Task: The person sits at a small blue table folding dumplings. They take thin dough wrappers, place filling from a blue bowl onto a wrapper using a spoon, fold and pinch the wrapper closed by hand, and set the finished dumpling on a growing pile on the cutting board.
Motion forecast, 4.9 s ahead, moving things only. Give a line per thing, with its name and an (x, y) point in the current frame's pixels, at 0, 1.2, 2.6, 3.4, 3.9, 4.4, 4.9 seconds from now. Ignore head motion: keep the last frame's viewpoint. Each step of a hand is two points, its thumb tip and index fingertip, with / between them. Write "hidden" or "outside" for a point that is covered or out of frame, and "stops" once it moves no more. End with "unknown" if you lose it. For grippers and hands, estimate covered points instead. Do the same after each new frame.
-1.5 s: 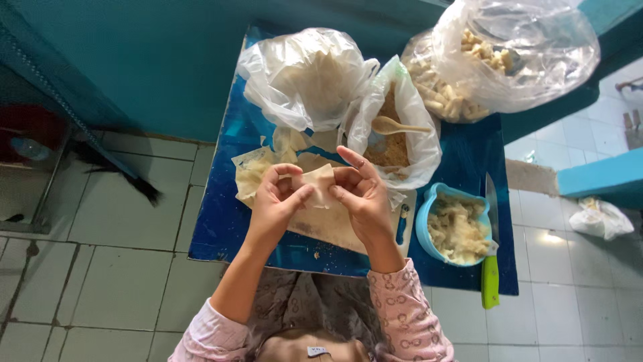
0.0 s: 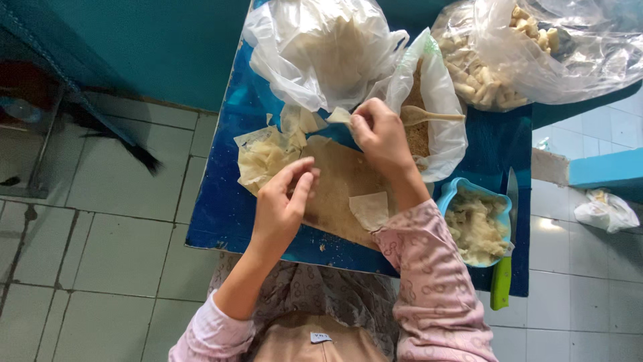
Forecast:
small plastic spoon: (425, 116) (425, 116) (425, 116) (425, 116) (425, 116) (420, 123) (415, 126)
square dough wrapper: (370, 210) (370, 210) (381, 217) stops
small dough wrapper piece: (340, 116) (375, 236) (382, 226) (378, 225) stops
left hand: (308, 176)/(311, 162) (368, 227)/(368, 219) (368, 217)/(370, 212) (367, 216)/(367, 211) (366, 211)/(363, 189) (365, 206)/(355, 194) (363, 206)/(360, 198)
right hand: (353, 118)/(355, 118) (386, 234)/(385, 228) (428, 246)/(438, 239) (406, 234)/(394, 200) (410, 226)/(397, 192) (443, 113)/(435, 102) (427, 124)/(422, 125)

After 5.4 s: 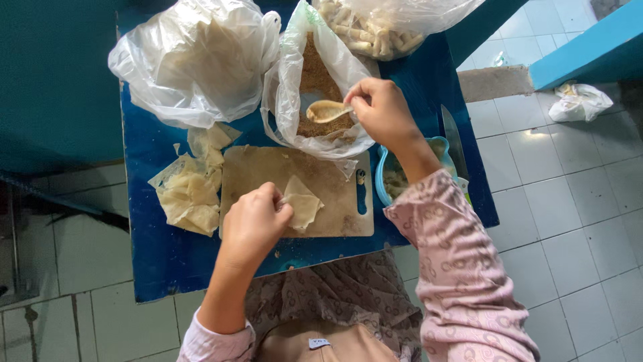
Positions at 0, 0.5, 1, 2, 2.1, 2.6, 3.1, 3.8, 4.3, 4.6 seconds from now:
small plastic spoon: (333, 111) (303, 198) (308, 182) (328, 101) stops
square dough wrapper: (300, 203) (287, 206) (286, 206) (283, 201) (284, 202) (281, 203) (281, 197) stops
small dough wrapper piece: (301, 210) (287, 215) (287, 213) hidden hidden hidden hidden hidden hidden hidden
left hand: (285, 205)/(276, 205) (268, 211)/(261, 210) (266, 211)/(259, 212) (281, 208)/(271, 208) (280, 210)/(269, 203) (273, 237)/(276, 213) (277, 211)/(278, 208) (275, 207)/(275, 202) (272, 206)/(272, 203) (274, 203)/(274, 196)
right hand: (354, 98)/(349, 101) (323, 208)/(316, 196) (323, 206)/(313, 195) (299, 202)/(303, 173) (295, 204)/(298, 179) (299, 221)/(291, 211) (292, 217)/(290, 209) (290, 211)/(293, 205) (290, 208)/(290, 203) (293, 196)/(295, 193)

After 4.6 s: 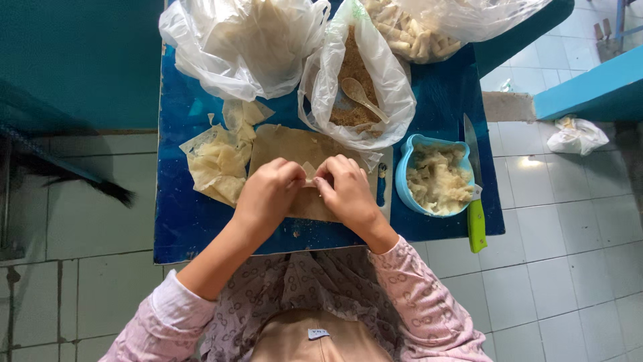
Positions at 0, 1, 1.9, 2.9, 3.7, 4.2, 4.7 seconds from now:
thin torn dough wrapper: hidden hidden hidden (270, 144) (331, 204) (329, 196) (329, 195)
left hand: (299, 185)/(299, 179) (289, 194)/(294, 161) (197, 161)/(171, 130) (251, 150)/(241, 119) (315, 201)/(319, 185) (310, 201)/(300, 190) (309, 200)/(301, 190)
right hand: (317, 182)/(319, 179) (317, 196)/(312, 164) outside (282, 148)/(275, 126) (337, 192)/(335, 187) (418, 217)/(429, 211) (427, 221)/(448, 207)

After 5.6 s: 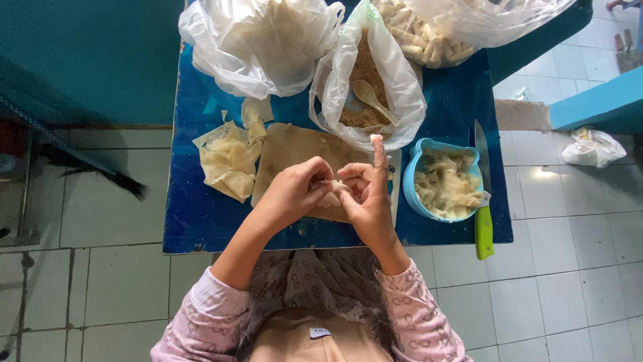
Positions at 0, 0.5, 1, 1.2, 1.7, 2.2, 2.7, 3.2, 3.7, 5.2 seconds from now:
thin torn dough wrapper: (333, 192) (305, 176) (302, 101) (298, 112) stops
ragged dough wrapper: hidden hidden hidden hidden (240, 161) (301, 189) (311, 202) (315, 203) (302, 208) (321, 191)
left hand: (328, 188)/(326, 179) (283, 145)/(281, 142) (225, 126)/(232, 83) (180, 143)/(180, 121) (255, 172)/(243, 144) (292, 177)/(302, 171) (308, 194)/(307, 186) (306, 191)/(314, 187) (305, 202)/(307, 175) (268, 152)/(263, 142)
right hand: (338, 191)/(381, 139) (338, 184)/(390, 139) (287, 122)/(311, 66) (251, 159)/(251, 103) (253, 147)/(290, 76) (318, 187)/(364, 125) (325, 196)/(371, 138) (331, 193)/(369, 142) (327, 201)/(372, 146) (368, 192)/(368, 176)

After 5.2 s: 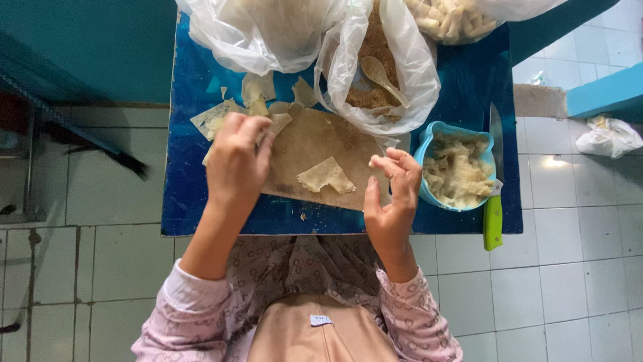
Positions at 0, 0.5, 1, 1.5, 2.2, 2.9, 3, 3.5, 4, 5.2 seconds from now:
small plastic spoon: (382, 78) (382, 78) (382, 78) (382, 78) (382, 78) (382, 78) (382, 78) (382, 78) (382, 78) (383, 112)
small dough wrapper strip: (278, 123) (278, 123) (277, 122) (293, 143) (332, 193) (321, 187) (324, 185) (332, 189) stops
left hand: (270, 134)/(265, 122) (271, 114)/(268, 109) (268, 125)/(263, 117) (275, 148)/(287, 151) (325, 188)/(319, 185) (313, 180)/(312, 175) (314, 181)/(312, 176) (315, 180)/(310, 178) stops
right hand: (375, 179)/(376, 162) (379, 181)/(378, 164) (392, 182)/(400, 161) (353, 179)/(383, 135) (346, 190)/(389, 147) (343, 181)/(329, 161) (351, 178)/(337, 159) (422, 214)/(434, 199) (407, 179)/(415, 169) (425, 124)/(417, 118)

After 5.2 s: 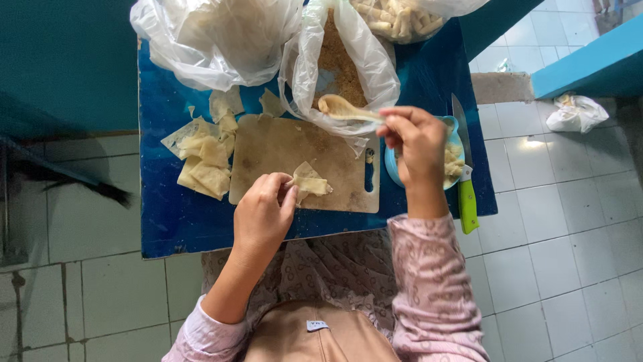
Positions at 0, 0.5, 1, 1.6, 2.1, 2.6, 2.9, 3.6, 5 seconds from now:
small plastic spoon: (352, 111) (323, 189) (351, 94) (338, 65) stops
left hand: (295, 187)/(288, 183) (290, 186)/(285, 182) (300, 187)/(297, 185) (303, 186)/(299, 185) (301, 191)/(302, 180) (285, 205)/(301, 188) (300, 187)/(295, 182) (286, 195)/(296, 178) (298, 182)/(299, 173)
right hand: (391, 118)/(383, 113) (347, 210)/(342, 198) (362, 139)/(363, 127) (329, 177)/(334, 165) (316, 195)/(310, 182) (311, 204)/(309, 186) (308, 190)/(311, 186) (317, 198)/(306, 180) (309, 185)/(309, 175)

